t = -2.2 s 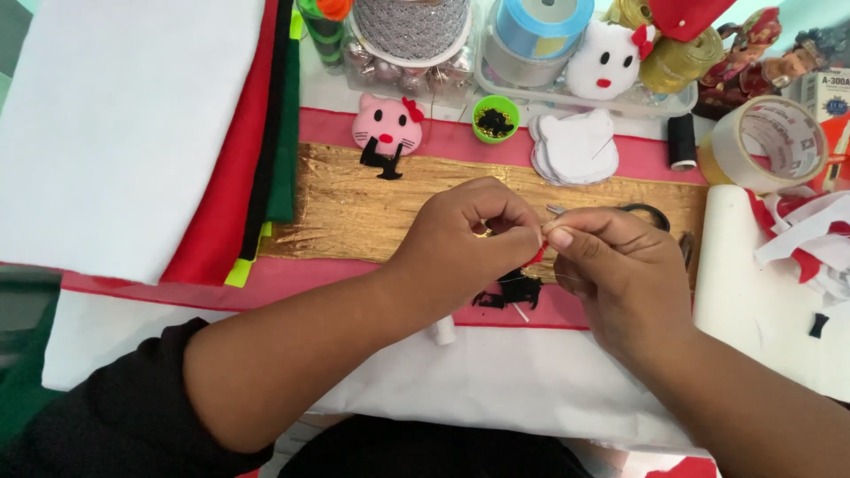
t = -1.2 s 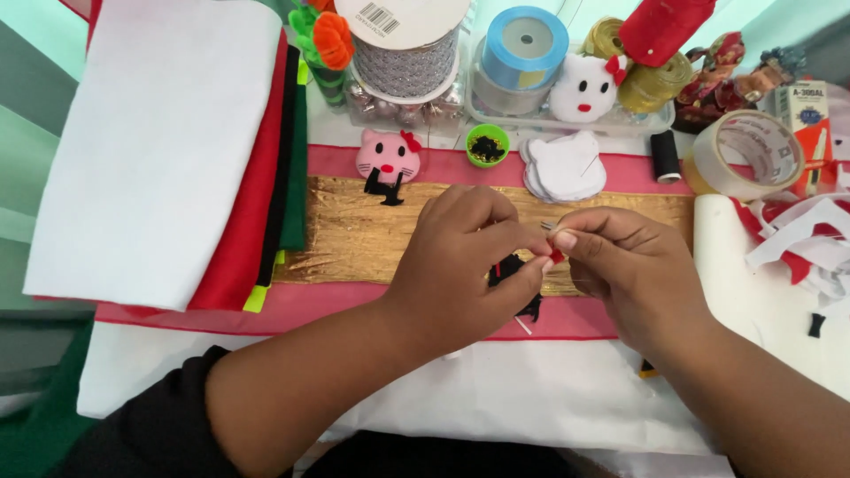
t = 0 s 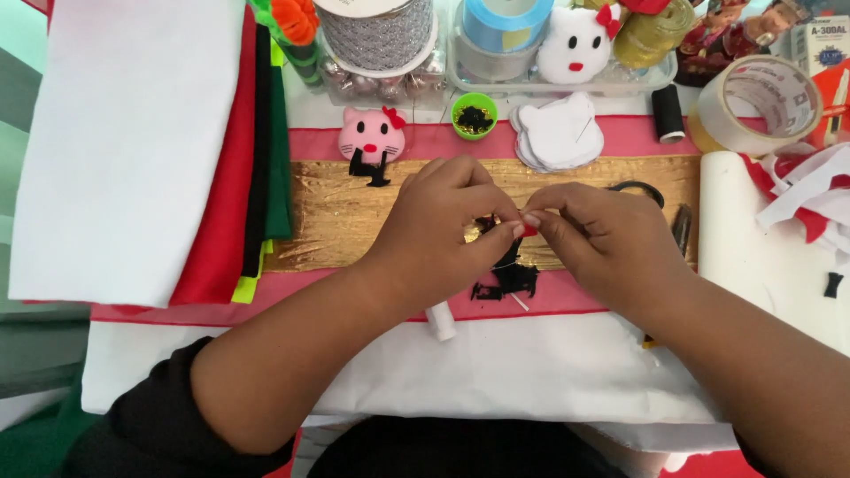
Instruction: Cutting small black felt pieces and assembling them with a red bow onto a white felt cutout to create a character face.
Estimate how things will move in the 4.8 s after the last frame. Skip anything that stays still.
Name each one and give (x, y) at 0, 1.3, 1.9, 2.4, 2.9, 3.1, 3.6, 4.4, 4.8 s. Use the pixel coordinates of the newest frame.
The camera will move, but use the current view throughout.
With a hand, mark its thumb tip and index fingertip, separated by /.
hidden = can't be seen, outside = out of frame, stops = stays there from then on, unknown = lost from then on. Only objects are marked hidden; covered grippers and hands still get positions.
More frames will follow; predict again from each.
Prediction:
small red felt bow tied with thread: (529, 228) (531, 224) (529, 221) (521, 219) (523, 220) (523, 224) (535, 224) (524, 249) (520, 255)
left hand: (515, 225)/(516, 228) (519, 221)/(522, 213) (519, 223)/(520, 220) (501, 228)/(506, 234) (497, 233)/(502, 241) (505, 211)/(496, 228) (524, 226)/(542, 219) (529, 228)/(520, 230) (527, 233)/(517, 237)
right hand: (542, 217)/(531, 215) (539, 209)/(539, 218) (537, 212)/(535, 219) (539, 216)/(531, 223) (540, 213)/(539, 225) (539, 213)/(538, 220) (548, 212)/(539, 218) (538, 223)/(538, 231) (544, 241)/(550, 249)

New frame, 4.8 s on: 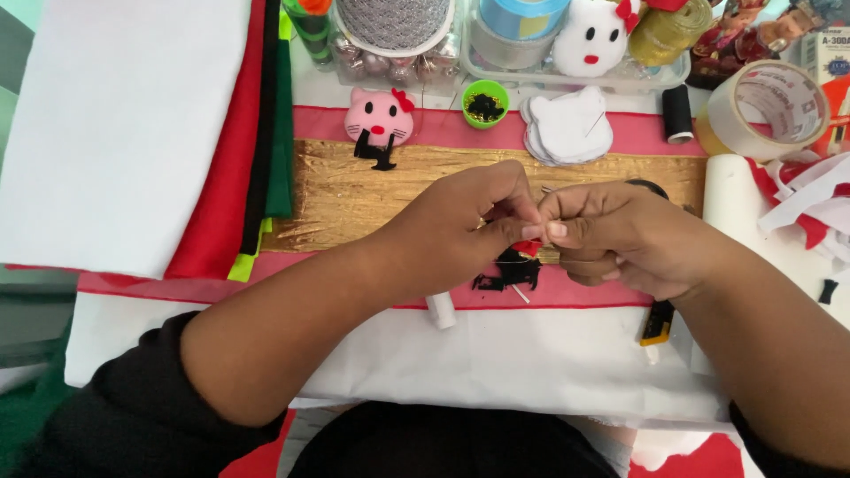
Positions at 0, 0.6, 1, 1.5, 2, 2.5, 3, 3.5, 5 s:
small red felt bow tied with thread: (527, 247) (534, 242) (540, 254) (541, 247) (540, 243) (536, 232) (533, 247) (530, 244) (500, 158)
left hand: (536, 224)/(526, 228) (538, 221)/(544, 219) (538, 236)/(565, 207) (535, 232)/(557, 218) (529, 227)/(547, 222) (517, 215)/(535, 215) (534, 222)/(551, 232) (539, 217)/(545, 218) (471, 141)/(471, 143)
right hand: (551, 234)/(557, 243) (561, 229)/(549, 239) (563, 225)/(560, 241) (562, 233)/(565, 245) (559, 237)/(558, 249) (560, 230)/(552, 240) (557, 234)/(551, 244) (552, 228)/(544, 236) (548, 197)/(550, 205)

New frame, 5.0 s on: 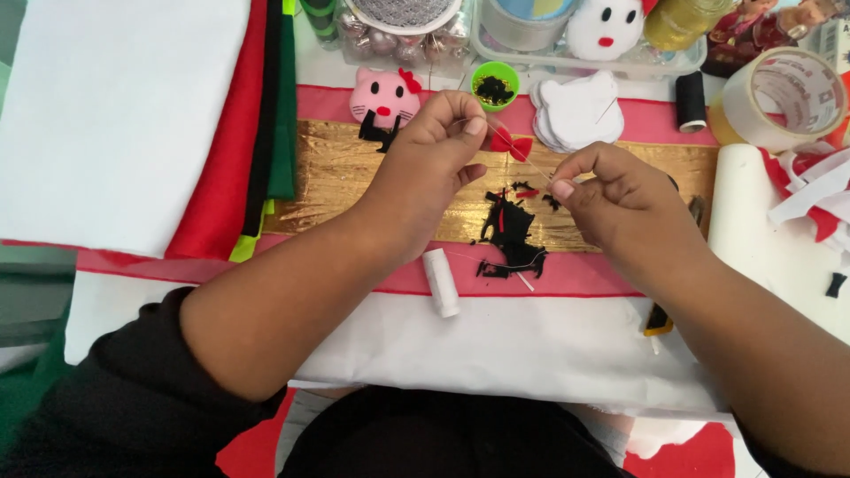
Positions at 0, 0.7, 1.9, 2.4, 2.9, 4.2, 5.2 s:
small red felt bow tied with thread: (510, 143) (520, 152) (552, 164) (556, 176) (553, 179) (561, 166) (554, 184)
left hand: (481, 125)/(481, 128) (502, 131)/(502, 135) (510, 146)/(511, 147) (534, 159)/(537, 199) (533, 187)/(523, 198) (509, 186)/(531, 116) (549, 207)/(558, 160)
right hand: (558, 185)/(559, 193) (558, 185)/(555, 195) (575, 173)/(575, 182) (591, 174)/(588, 178) (573, 184)/(580, 146) (583, 165)/(580, 168) (577, 183)/(568, 180)

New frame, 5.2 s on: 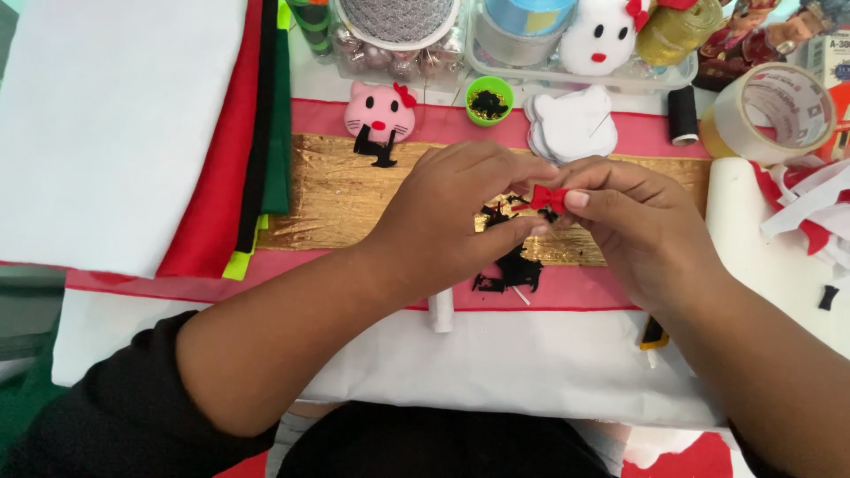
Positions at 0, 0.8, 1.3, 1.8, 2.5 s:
left hand: (543, 224)/(552, 178) (546, 216)/(550, 201) (541, 213)/(550, 191) stops
right hand: (572, 199)/(563, 196) (534, 227)/(556, 180) (539, 218)/(553, 179) (555, 209)/(557, 187) (562, 208)/(558, 192)

